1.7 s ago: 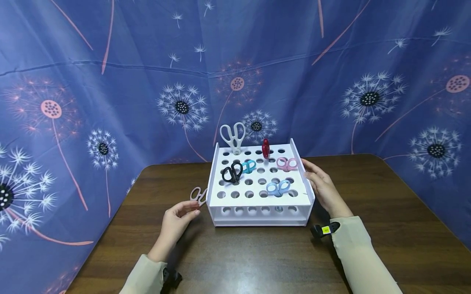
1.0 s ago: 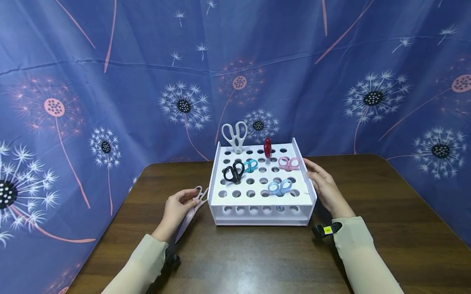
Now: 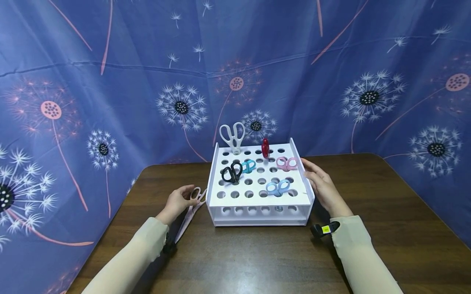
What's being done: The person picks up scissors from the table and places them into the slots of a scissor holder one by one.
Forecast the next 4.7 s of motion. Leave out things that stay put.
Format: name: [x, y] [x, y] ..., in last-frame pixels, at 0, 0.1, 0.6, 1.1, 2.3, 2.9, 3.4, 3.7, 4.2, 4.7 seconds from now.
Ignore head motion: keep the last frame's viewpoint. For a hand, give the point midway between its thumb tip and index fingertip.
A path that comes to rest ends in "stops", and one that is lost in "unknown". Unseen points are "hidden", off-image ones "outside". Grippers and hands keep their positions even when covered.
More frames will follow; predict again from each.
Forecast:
large pale pink scissors: [191, 212] [191, 212] [192, 211] [190, 212] [190, 213] [185, 214] [180, 209] [177, 206] [176, 197] [171, 190]
left hand: [199, 195] [199, 195] [201, 197] [201, 197] [197, 193] [190, 193] [182, 188] [179, 184] [174, 174] [168, 166]

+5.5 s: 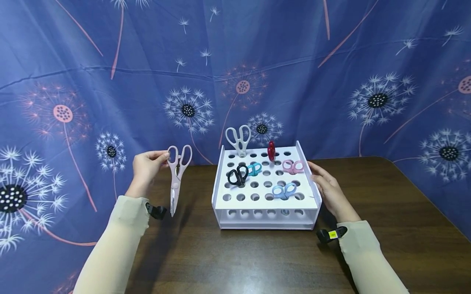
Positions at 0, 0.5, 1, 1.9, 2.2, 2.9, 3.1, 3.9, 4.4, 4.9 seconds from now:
large pale pink scissors: [176, 179] [176, 168] [175, 158] [188, 139] [192, 137] [200, 136] [202, 136] [216, 142] [222, 150] [231, 157]
left hand: [170, 153] [165, 143] [163, 134] [170, 117] [174, 115] [180, 114] [181, 114] [194, 119] [201, 127] [212, 136]

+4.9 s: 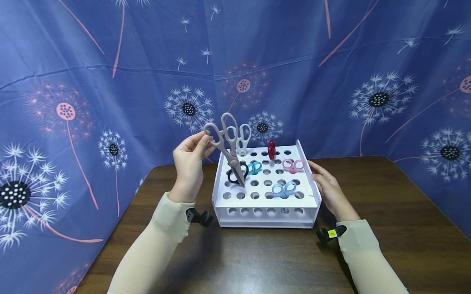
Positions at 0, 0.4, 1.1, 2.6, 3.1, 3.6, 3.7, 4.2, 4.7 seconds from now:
large pale pink scissors: [230, 156] [240, 161] [244, 166] [248, 176] [250, 178] [251, 181] stops
left hand: [211, 134] [222, 140] [228, 147] [235, 159] [236, 162] [238, 165] stops

